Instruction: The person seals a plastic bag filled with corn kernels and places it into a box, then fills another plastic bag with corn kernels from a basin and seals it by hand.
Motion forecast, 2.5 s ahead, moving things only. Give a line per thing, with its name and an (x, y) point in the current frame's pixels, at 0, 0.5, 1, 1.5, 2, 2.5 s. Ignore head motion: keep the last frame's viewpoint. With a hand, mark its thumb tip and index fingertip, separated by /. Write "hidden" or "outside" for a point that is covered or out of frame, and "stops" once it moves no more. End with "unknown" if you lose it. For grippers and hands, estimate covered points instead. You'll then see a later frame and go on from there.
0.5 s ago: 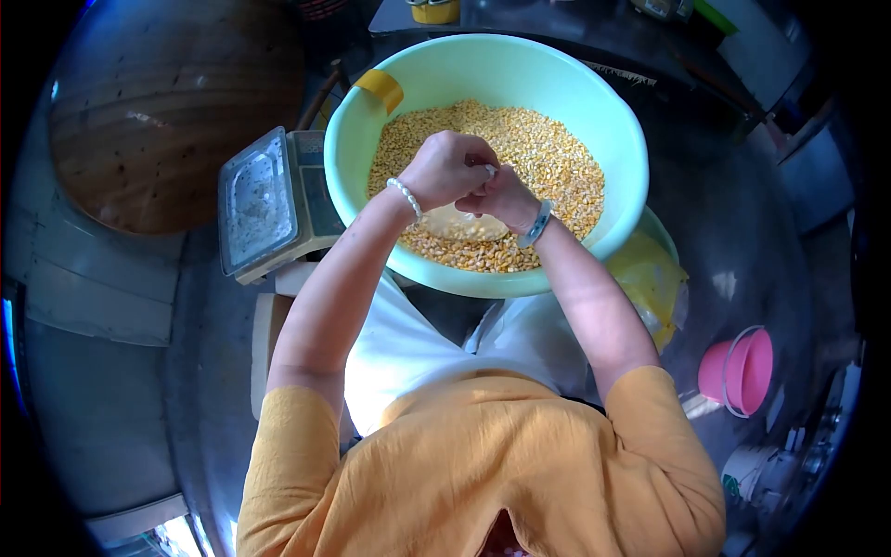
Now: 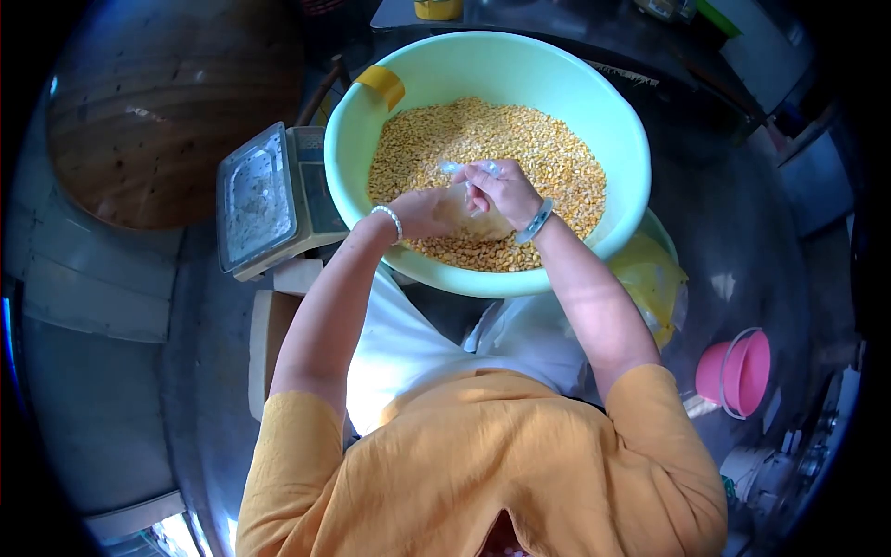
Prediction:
left hand: (451, 233)/(451, 204) (472, 202)/(473, 185) (456, 184)/(459, 182) (448, 178)/(458, 173) (453, 189)/(460, 189) (429, 175)/(428, 173)
right hand: (467, 169)/(456, 183) (469, 167)/(457, 174) (471, 172)/(459, 167) (465, 187)/(461, 184) (463, 186)/(455, 181) (472, 167)/(470, 165)

